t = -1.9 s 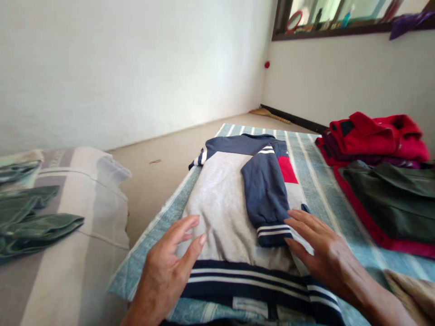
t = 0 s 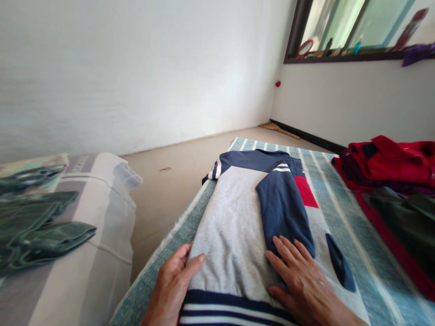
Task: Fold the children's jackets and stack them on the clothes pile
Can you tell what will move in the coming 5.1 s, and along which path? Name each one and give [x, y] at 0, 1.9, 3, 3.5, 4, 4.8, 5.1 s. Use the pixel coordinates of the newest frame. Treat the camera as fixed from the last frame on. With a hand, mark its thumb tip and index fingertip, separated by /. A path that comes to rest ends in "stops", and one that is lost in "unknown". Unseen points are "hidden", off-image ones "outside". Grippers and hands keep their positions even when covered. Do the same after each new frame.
navy, grey and red children's jacket: [256, 225] [269, 205] [279, 212] [286, 216] [284, 217] [294, 228] [295, 225]
right hand: [277, 283]/[265, 256] [282, 150]/[282, 153] unknown

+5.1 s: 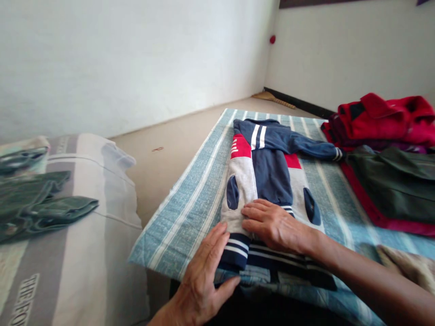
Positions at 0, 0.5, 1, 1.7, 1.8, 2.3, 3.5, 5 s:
left hand: [230, 268]/[228, 235] [228, 254]/[225, 230] [224, 245]/[223, 225] [227, 251]/[241, 231] [228, 251]/[242, 232] [230, 256]/[245, 237] [232, 252]/[247, 236] [242, 248]/[247, 239]
right hand: [249, 229]/[249, 235] [248, 232]/[233, 226] [235, 235]/[227, 235] [245, 248]/[244, 249] [247, 249]/[244, 250] [255, 214]/[249, 214] [308, 250]/[300, 239] [303, 243]/[292, 235]

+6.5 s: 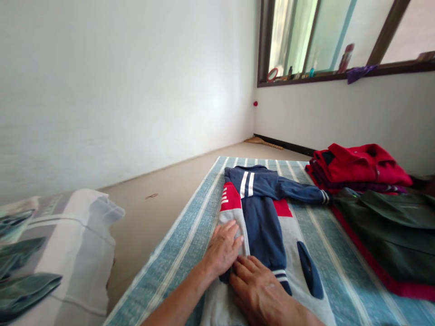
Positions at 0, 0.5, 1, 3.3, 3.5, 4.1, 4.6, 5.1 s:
navy, grey and red children's jacket: [264, 235] [259, 224] [259, 219] [258, 208] [258, 207] [255, 205] [256, 204] [256, 210]
left hand: [240, 237]/[242, 228] [243, 209]/[235, 198] [243, 211]/[236, 201] [228, 171]/[227, 168] [228, 169]/[227, 167] [229, 170]/[227, 170] [229, 171]/[231, 169] [236, 176]/[234, 172]
right hand: [233, 294]/[230, 284] [250, 243]/[248, 243] [291, 183]/[294, 183] [296, 201]/[297, 206] [292, 201]/[294, 207] [290, 198]/[293, 204] [291, 196]/[294, 204] unknown

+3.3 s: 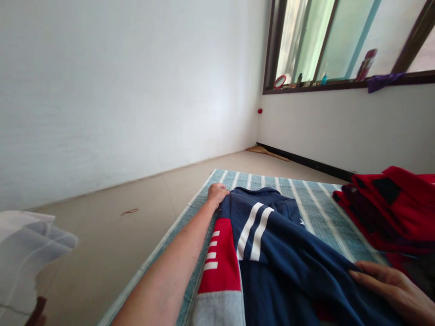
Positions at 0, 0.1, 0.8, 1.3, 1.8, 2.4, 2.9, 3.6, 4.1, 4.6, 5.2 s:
navy, grey and red children's jacket: [272, 267] [274, 268] [268, 266] [271, 268] [269, 266] [268, 266] [271, 275] [276, 324] outside [276, 303] [278, 290]
left hand: [227, 193]/[226, 188] [228, 191]/[226, 188] [228, 192]/[226, 193] [228, 196]/[231, 192] [238, 205]/[235, 196] [246, 214]/[236, 202] [249, 210]/[240, 198] [247, 252]/[238, 231] [252, 289]/[242, 249] [224, 217]/[226, 207] [250, 206]/[243, 195]

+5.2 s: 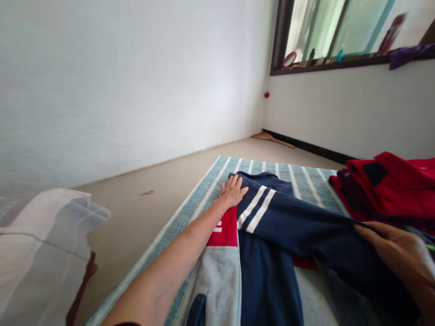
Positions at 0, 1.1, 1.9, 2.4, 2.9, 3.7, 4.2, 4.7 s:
navy, grey and red children's jacket: [265, 249] [270, 269] [268, 275] [273, 303] [272, 308] [264, 270] [264, 264] [264, 268]
left hand: [247, 187]/[242, 179] [249, 189]/[246, 185] [249, 219]/[242, 208] [258, 257]/[244, 228] outside/[267, 317] [247, 213]/[251, 210] [289, 247]/[290, 224] [285, 246]/[291, 238]
right hand: [359, 224]/[358, 226] [312, 249]/[295, 236] [309, 249]/[295, 234] [311, 261]/[295, 242] [324, 324]/[303, 306] [382, 303]/[373, 296] [377, 276]/[367, 277] outside/[432, 260]

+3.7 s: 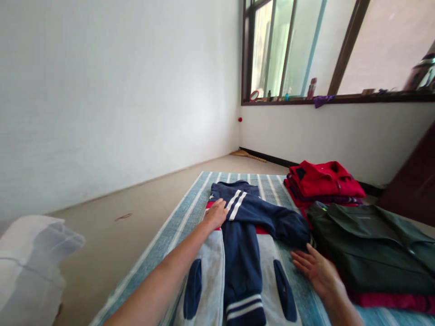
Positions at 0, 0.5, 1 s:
left hand: [226, 209]/[229, 207] [255, 227]/[255, 213] [252, 227]/[257, 222]
right hand: [302, 244]/[302, 246] [300, 231]/[297, 234] [316, 212]/[316, 212]

